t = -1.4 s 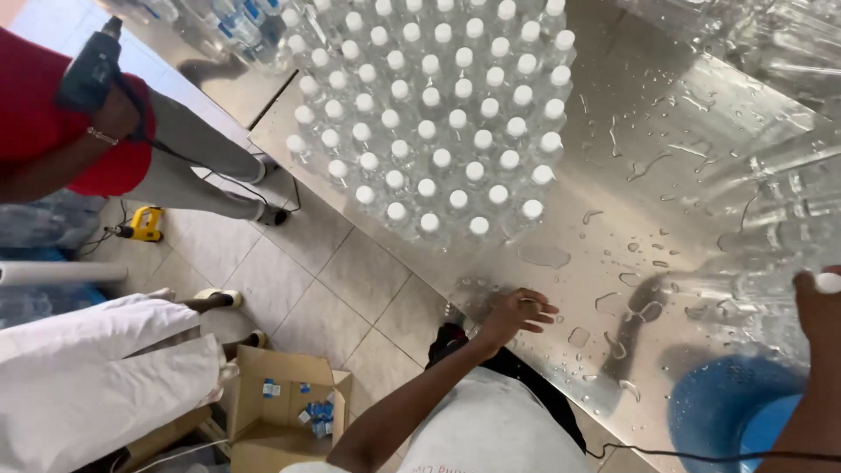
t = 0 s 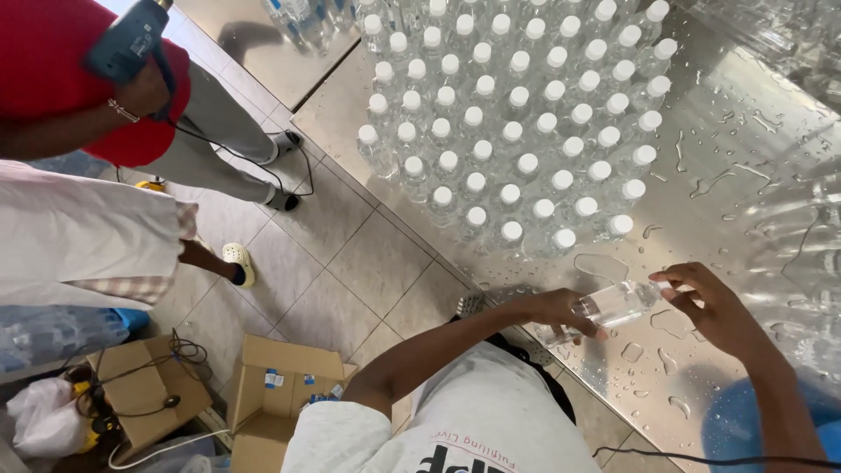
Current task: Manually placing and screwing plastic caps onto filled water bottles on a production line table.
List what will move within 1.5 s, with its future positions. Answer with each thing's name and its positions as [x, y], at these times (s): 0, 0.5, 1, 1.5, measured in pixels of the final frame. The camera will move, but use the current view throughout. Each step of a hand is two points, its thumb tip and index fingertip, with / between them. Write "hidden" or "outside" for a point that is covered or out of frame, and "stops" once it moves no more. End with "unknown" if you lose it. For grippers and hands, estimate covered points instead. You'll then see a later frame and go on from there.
clear plastic water bottle: [608, 307] [647, 328] [615, 349] [580, 356]
white plastic bottle cap: [664, 285] [701, 329] [686, 360] hidden
left hand: [601, 334]/[599, 322] [610, 355]/[610, 333] [601, 367]/[604, 364] [580, 367]/[577, 370]
right hand: [667, 291]/[652, 278] [715, 334]/[701, 314] [695, 341]/[688, 379] [659, 359]/[649, 384]

